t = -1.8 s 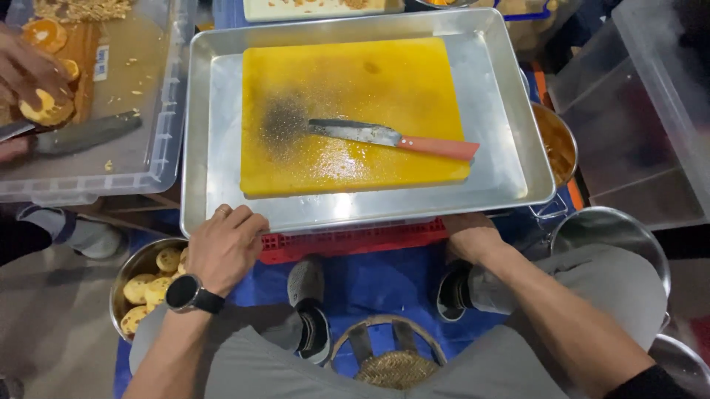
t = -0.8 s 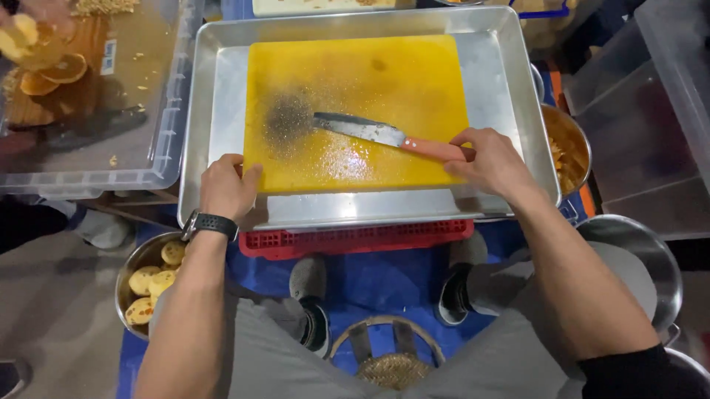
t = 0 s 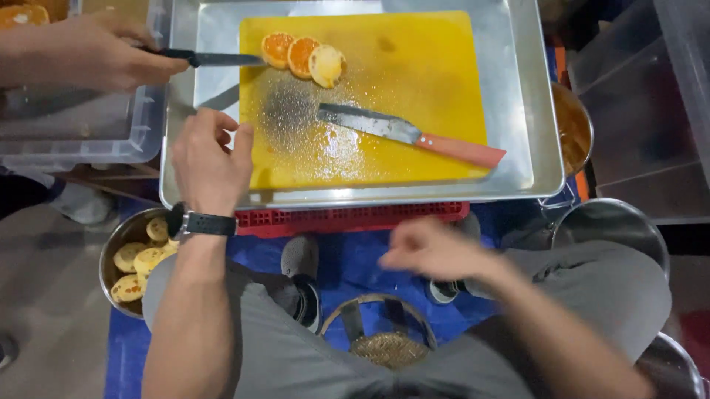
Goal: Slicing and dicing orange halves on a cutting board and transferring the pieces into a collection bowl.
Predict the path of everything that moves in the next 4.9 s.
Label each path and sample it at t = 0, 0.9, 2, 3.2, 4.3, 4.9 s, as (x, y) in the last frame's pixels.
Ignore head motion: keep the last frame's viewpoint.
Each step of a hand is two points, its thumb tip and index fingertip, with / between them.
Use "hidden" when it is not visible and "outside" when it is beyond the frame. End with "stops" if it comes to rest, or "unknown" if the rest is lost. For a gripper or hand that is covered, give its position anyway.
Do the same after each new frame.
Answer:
knife with orange-red handle: (413, 136) (413, 136) (445, 140) (426, 131) (425, 148) (495, 190)
peeled orange end slice: (326, 65) (326, 65) (385, 105) (380, 86) stops
left hand: (242, 129)/(230, 132) (283, 94)/(273, 69) (381, 126)/(380, 103) (377, 106)/(374, 90) (375, 110)/(369, 97) (362, 104)/(380, 77)
right hand: (390, 261)/(406, 267) (376, 251)/(384, 245) (450, 160)/(439, 155) (427, 148)/(424, 164) (424, 162)/(425, 181) (494, 203)/(487, 228)

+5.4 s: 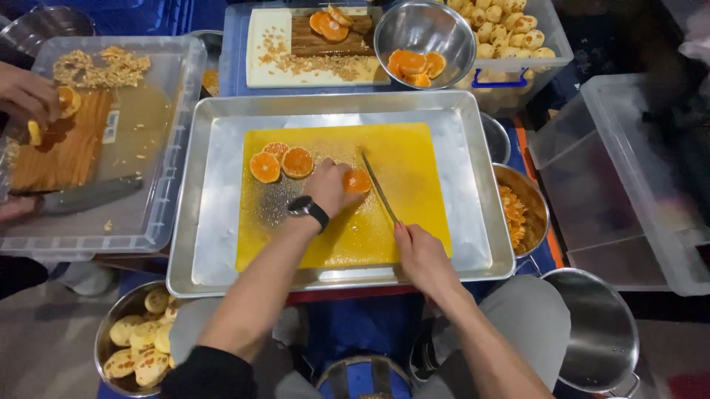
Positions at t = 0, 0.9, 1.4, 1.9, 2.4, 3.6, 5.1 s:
knife with orange-red handle: (395, 221) (386, 230) (374, 219) (392, 228) (419, 214) (395, 215) (372, 221)
yellow cutting board: (342, 194) (342, 194) (342, 194) (342, 194) (331, 194) (319, 184) (319, 184)
peeled orange end slice: (356, 182) (334, 180) (342, 180) (350, 178) (345, 167) stops
peeled orange slice: (297, 162) (297, 162) (297, 162) (297, 162) (297, 162) (299, 149) (332, 171)
left hand: (358, 200)/(349, 175) (352, 188)/(345, 172) (350, 192)/(344, 178) (351, 188)/(347, 178) (317, 263)/(319, 222) (304, 168)/(295, 136) (329, 187)/(322, 169)
right hand: (401, 225)/(397, 243) (388, 236)/(393, 253) (375, 224)/(382, 239) (396, 233)/(399, 250) (415, 263)/(432, 237) (394, 231)/(404, 248) (376, 224)/(381, 242)

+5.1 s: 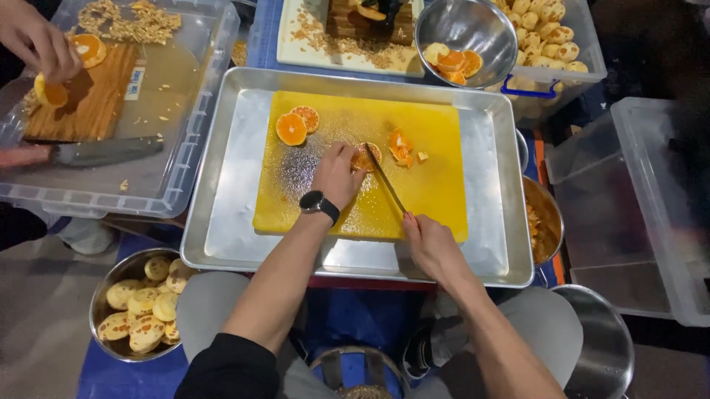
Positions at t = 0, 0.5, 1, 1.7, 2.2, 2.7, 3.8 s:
knife with orange-red handle: (403, 211) (383, 191) (422, 221) (397, 202) (401, 202) (383, 189) (397, 204)
peeled orange slice: (366, 157) (367, 154) (371, 165) (361, 158) (358, 156) (370, 152) (385, 150)
bright peeled orange slice: (291, 129) (291, 129) (291, 129) (291, 129) (291, 129) (291, 129) (334, 159)
left hand: (361, 173)/(356, 153) (359, 174)/(356, 156) (366, 166)/(376, 153) (365, 171)/(359, 145) (366, 173)/(358, 145) (360, 173)/(355, 150) (339, 171)/(324, 142)
right hand: (408, 215)/(407, 233) (385, 200)/(389, 216) (431, 223)/(423, 247) (404, 206)/(402, 223) (405, 206)/(404, 221) (387, 195)/(391, 212) (402, 206)/(399, 224)

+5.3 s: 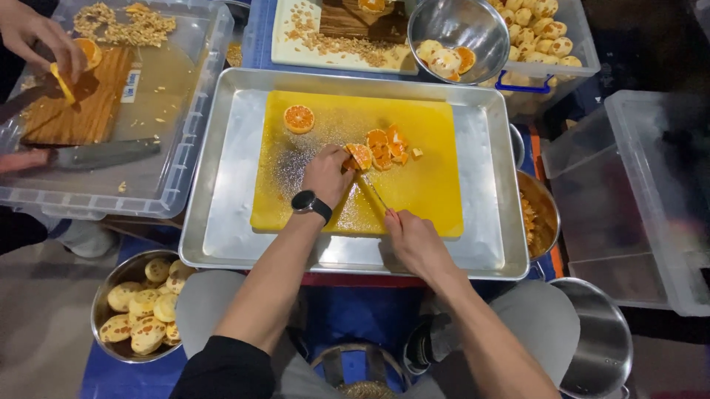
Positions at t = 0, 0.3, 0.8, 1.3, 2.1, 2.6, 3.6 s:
knife with orange-red handle: (386, 208) (372, 186) (434, 235) (423, 230) (387, 206) (405, 220) (398, 203)
bright peeled orange slice: (356, 157) (357, 157) (368, 162) (367, 171) (362, 172) (362, 168) (370, 159)
left hand: (352, 173)/(349, 162) (351, 173)/(347, 161) (357, 176)/(371, 151) (371, 189)/(357, 160) (363, 185)/(358, 163) (365, 180)/(356, 162) (354, 159)/(354, 157)
right hand: (389, 212)/(393, 227) (373, 191)/(380, 207) (441, 240)/(444, 272) (429, 235)/(428, 262) (394, 210)/(395, 230) (414, 221)/(415, 247) (405, 209)/(404, 231)

